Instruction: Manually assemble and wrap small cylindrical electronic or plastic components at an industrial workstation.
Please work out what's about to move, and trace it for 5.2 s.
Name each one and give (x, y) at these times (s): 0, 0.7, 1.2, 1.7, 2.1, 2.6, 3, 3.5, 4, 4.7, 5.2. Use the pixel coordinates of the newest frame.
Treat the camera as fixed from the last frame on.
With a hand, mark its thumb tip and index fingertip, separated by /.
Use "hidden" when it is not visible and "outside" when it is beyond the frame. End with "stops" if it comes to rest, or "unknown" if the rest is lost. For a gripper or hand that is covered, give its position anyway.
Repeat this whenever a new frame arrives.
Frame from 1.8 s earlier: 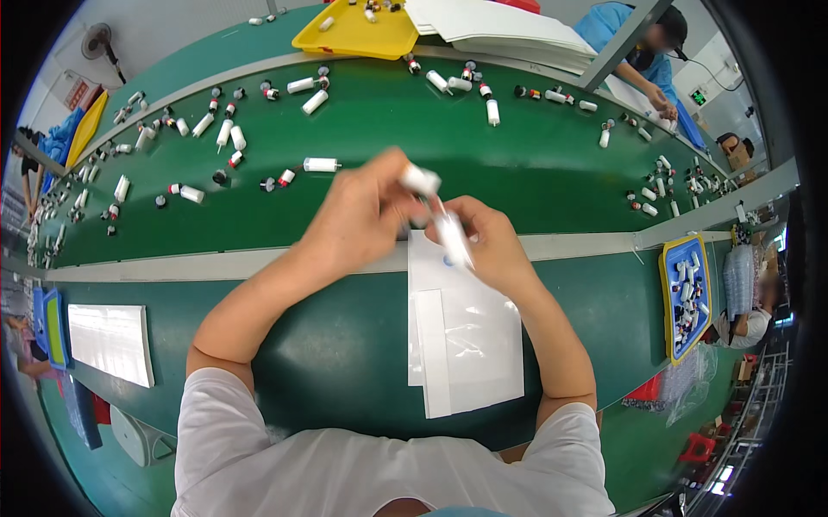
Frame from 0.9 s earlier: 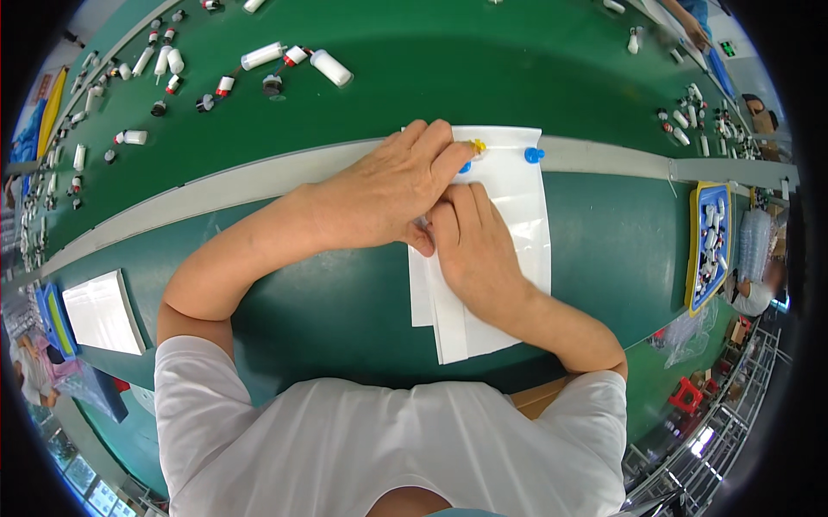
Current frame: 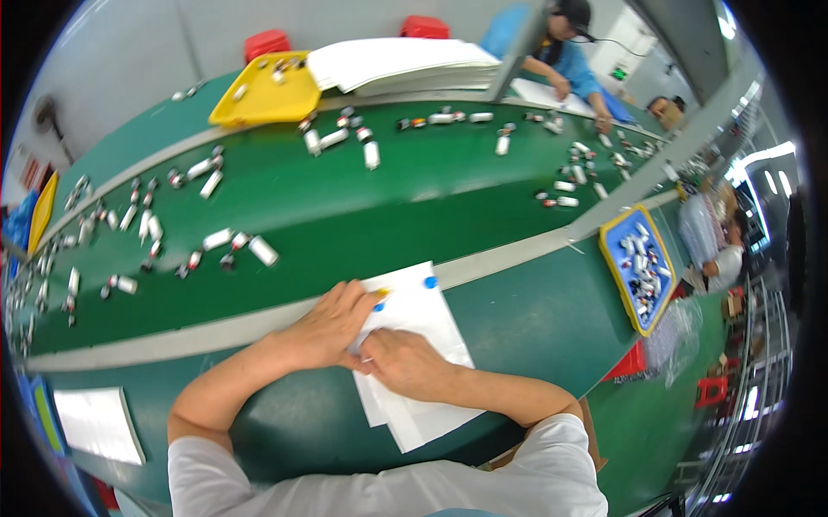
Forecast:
white cylinder component with wired black caps: (567, 202) (567, 202) (560, 202) (553, 203) (449, 271) (470, 263) (479, 263) (452, 226) (492, 255) (493, 336) (340, 192)
white cylinder component with wired black caps: (564, 186) (564, 186) (564, 186) (564, 186) (564, 186) (564, 186) (564, 186) (564, 186) (564, 186) (564, 186) (546, 205)
small white adhesive strip: hidden (419, 225) (428, 229) (438, 233) (447, 238) (464, 221) (475, 218) (452, 274) (457, 279) hidden hidden
small white adhesive strip: hidden (445, 194) (555, 157) (562, 163) (487, 186) (508, 191) (523, 185) (470, 236) (477, 241) (476, 192) (549, 163)
left hand: (366, 370)/(381, 301) (373, 364)/(387, 293) (384, 361)/(396, 292) (388, 292)/(396, 257) (411, 278)/(413, 235) (421, 267)/(434, 257) (436, 286)/(454, 278) (446, 281)/(454, 257) (468, 298)/(467, 276) (469, 319)/(482, 307) (409, 244)/(418, 210)
right hand: (370, 361)/(376, 355) (431, 262)/(448, 208) (553, 205)/(553, 165) (561, 213)/(565, 168) (459, 284)/(489, 198) (471, 272)/(512, 197) (475, 270)/(521, 197) (469, 268)/(469, 238) (467, 273)/(483, 247) (467, 299)/(480, 201) (544, 197)/(552, 167)

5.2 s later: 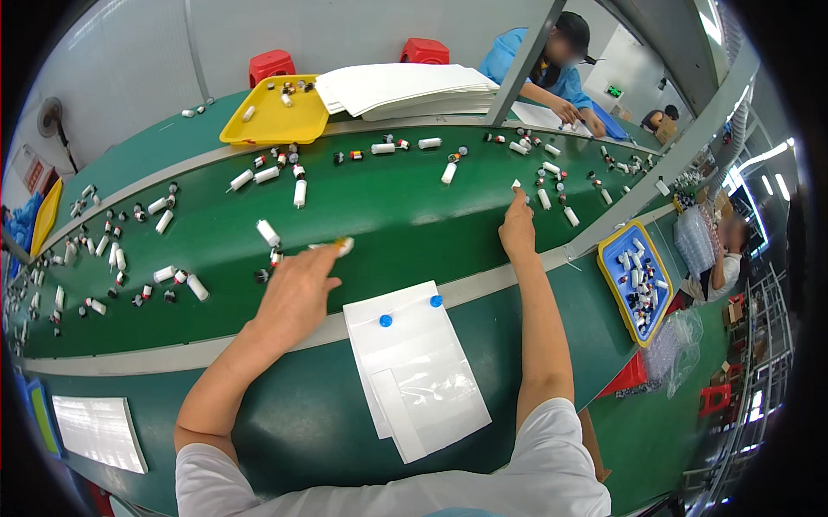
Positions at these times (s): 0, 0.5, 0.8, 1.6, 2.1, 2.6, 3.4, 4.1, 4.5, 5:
white cylinder component with wired black caps: (486, 242) (430, 279) (443, 264) (451, 258) (419, 224) (473, 272) (322, 206) stops
small white adhesive strip: (516, 185) (441, 191) (460, 192) (486, 187) (437, 272) (438, 284) hidden hidden hidden hidden
small white adhesive strip: hidden hidden hidden hidden hidden hidden hidden hidden (541, 186) (580, 183)
left hand: (332, 284)/(339, 248) (385, 298)/(394, 262) (415, 315)/(423, 292) (418, 300)/(433, 284) (426, 283)/(435, 256) (438, 288)/(444, 283) (433, 418)/(445, 395) (416, 428)/(416, 412) (423, 422)/(424, 408) (444, 414)/(446, 399)
right hand: (511, 224)/(519, 190) (434, 293)/(443, 206) (444, 271)/(468, 200) (448, 264)/(483, 198) (455, 267)/(445, 277) (439, 285)/(437, 280) (449, 378)/(443, 358) (461, 376)/(462, 367) (542, 192)/(546, 186) (559, 221)/(584, 188)

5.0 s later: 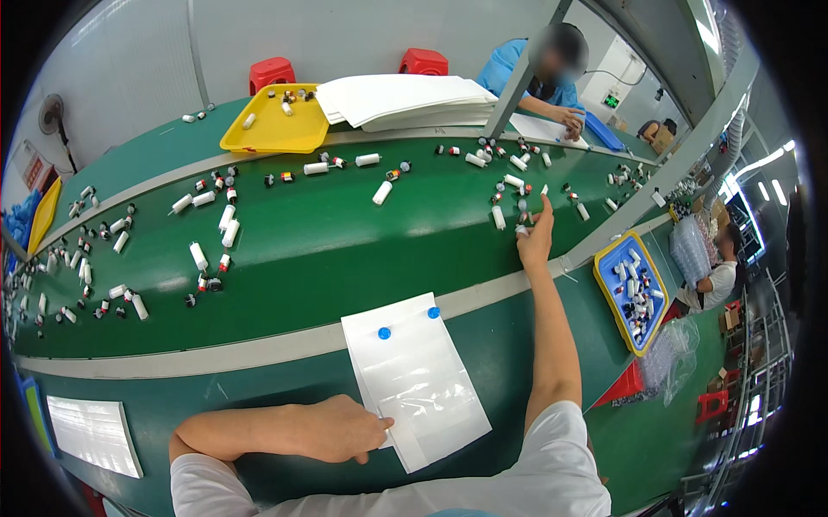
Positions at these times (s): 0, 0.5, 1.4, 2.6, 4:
white cylinder component with wired black caps: (523, 231) (438, 296) (451, 294) (415, 277) (296, 226)
white cylinder component with wired black caps: (498, 217) (498, 217) (498, 217) (498, 217) (483, 251)
small white adhesive strip: (545, 190) (495, 191) (478, 202) (452, 211) (496, 180)
left hand: (361, 453)/(367, 437) (391, 328)/(399, 295) (398, 301)/(415, 289) (428, 305)/(433, 286) (456, 287)/(465, 272)
right hand: (521, 234)/(549, 196) (441, 306)/(501, 204) (447, 308)/(486, 208) (424, 280)/(455, 218) (474, 265)/(492, 190)

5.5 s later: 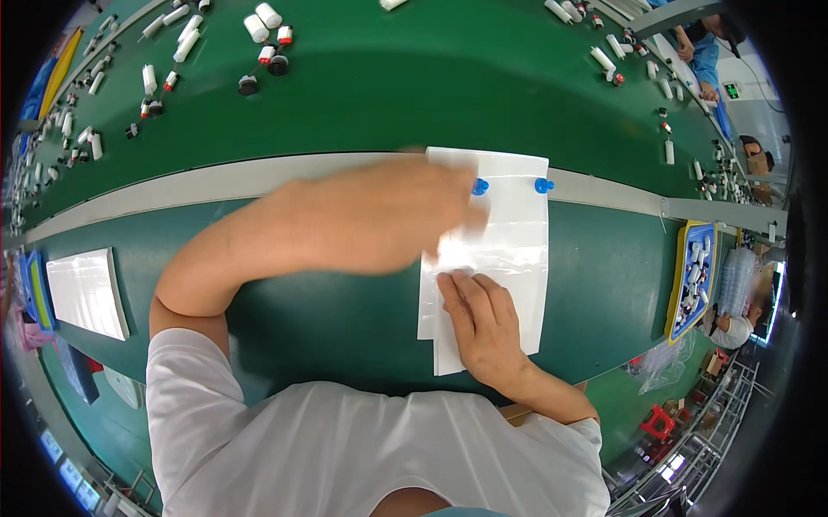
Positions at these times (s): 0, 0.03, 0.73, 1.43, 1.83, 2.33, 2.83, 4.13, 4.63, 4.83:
white cylinder component with wired black caps: (603, 59) (603, 59) (603, 59) (583, 60) (570, 60) (605, 126) (592, 141) (593, 111) (491, 40) (466, 48)
white cylinder component with wired black caps: (669, 153) (669, 153) (669, 153) (669, 153) (669, 153) (669, 153) (669, 153) (669, 153) (662, 147) (620, 126)
small white adhesive strip: hidden hidden hidden (596, 8) (579, 5) (692, 79) (692, 88) (634, 97) (679, 132) (645, 70)
left hand: (417, 222)/(446, 206) (417, 281)/(442, 267) (380, 377)/(416, 349) (386, 383)/(420, 356) (473, 286)/(503, 278) (570, 168)/(565, 132) (544, 146)/(540, 107) (584, 162)/(600, 147) (532, 108)/(562, 50) (553, 123)/(575, 81)
right hand: (455, 305)/(452, 273) (455, 310)/(452, 278) (470, 326)/(468, 292) (565, 59)/(599, 27) (581, 71)/(586, 15) (626, 147)/(680, 84) (616, 163)/(693, 98) (586, 155)/(637, 112) (653, 155)/(680, 142) (621, 140)/(642, 86)

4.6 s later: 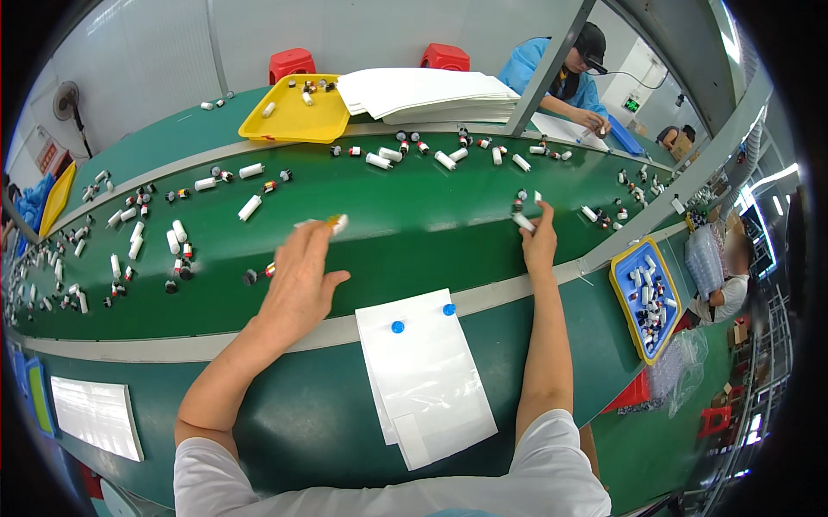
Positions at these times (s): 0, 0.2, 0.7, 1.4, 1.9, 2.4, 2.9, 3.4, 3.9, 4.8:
white cylinder component with wired black caps: (307, 227) (288, 240) stops
white cylinder component with wired black caps: (524, 222) (428, 245) (421, 268) (448, 270) (409, 258) (410, 249) (464, 333) (266, 214) stops
small white adhesive strip: (538, 196) (440, 179) (428, 216) (449, 208) (470, 193) (436, 281) hidden hidden hidden hidden
left hand: (337, 272)/(332, 222) (352, 278)/(353, 239) (391, 293)/(372, 264) (419, 304)/(412, 282) (435, 303)/(448, 288) (440, 294)/(441, 268) (453, 300)/(461, 287) (433, 393)/(451, 351) (444, 451)/(450, 432) (441, 435)/(446, 420)
right hand: (523, 233)/(543, 204) (440, 254)/(445, 195) (432, 270)/(439, 220) (468, 264)/(459, 212) (447, 252)/(474, 205) (447, 282)/(445, 291) (447, 296)/(440, 285) (476, 404)/(464, 385) (463, 415)/(460, 392) (455, 415)/(459, 403)

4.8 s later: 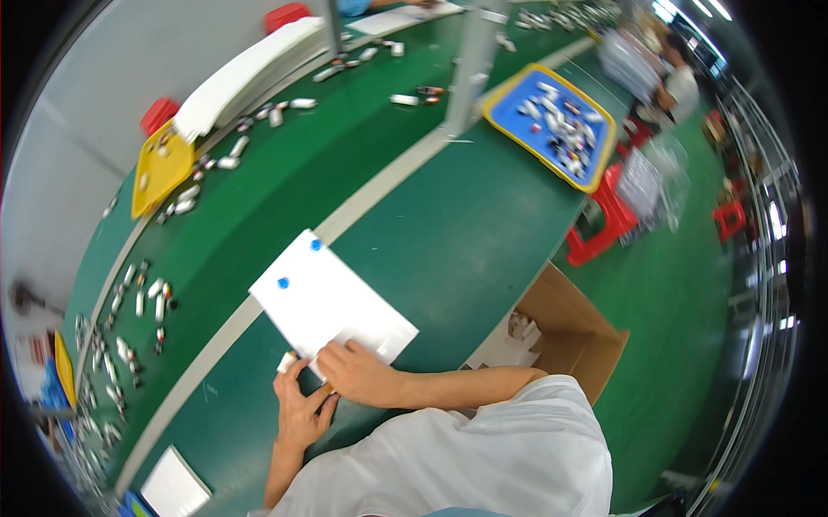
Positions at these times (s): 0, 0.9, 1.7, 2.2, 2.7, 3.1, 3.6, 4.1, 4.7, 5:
white cylinder component with wired black caps: (405, 100) (405, 100) (395, 105) (257, 256) (260, 257) (268, 259) (272, 253) (246, 252) (313, 267) (222, 274)
small white adhesive strip: hidden hidden hidden (228, 235) (249, 243) (252, 238) (246, 225) (281, 278) hidden hidden
small white adhesive strip: hidden hidden (385, 79) (232, 194) (247, 214) (253, 204) (259, 179) (266, 239) (300, 163) (456, 77)
left hand: (337, 398)/(332, 384) (343, 388)/(343, 376) (342, 386)/(338, 373) (282, 313)/(255, 281) (265, 303)/(234, 289) (255, 296)/(253, 279) (284, 300)/(298, 281) (283, 285)/(279, 261) (299, 276)/(298, 268) (229, 290)/(205, 276)
right hand: (337, 378)/(335, 365) (344, 353)/(346, 347) (408, 114)/(391, 82) (255, 279)/(243, 194) (259, 279)/(265, 210) (268, 279)/(265, 208) (277, 272)/(268, 184) (285, 277)/(279, 235) (323, 229)/(307, 166) (458, 107)/(455, 79)

